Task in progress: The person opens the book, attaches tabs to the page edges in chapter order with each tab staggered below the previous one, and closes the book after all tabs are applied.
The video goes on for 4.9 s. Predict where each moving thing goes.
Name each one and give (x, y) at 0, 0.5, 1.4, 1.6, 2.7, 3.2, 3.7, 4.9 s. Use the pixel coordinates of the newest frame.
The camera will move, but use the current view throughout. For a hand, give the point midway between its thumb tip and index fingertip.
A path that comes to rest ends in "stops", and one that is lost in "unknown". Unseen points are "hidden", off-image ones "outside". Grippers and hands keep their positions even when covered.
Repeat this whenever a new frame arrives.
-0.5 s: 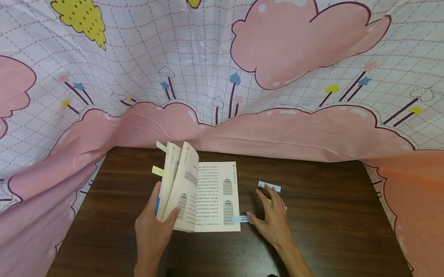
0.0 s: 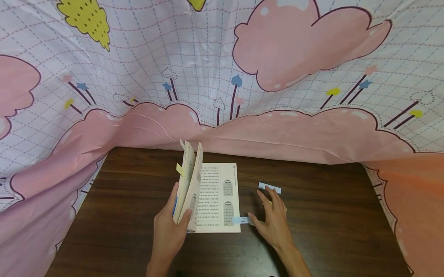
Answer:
left hand: (188, 196) (225, 198) (238, 200) (231, 198) (212, 193) (211, 189) (212, 185) (211, 171)
right hand: (256, 202) (257, 202) (257, 203) (256, 202) (237, 210) (233, 210) (230, 207) (224, 187)

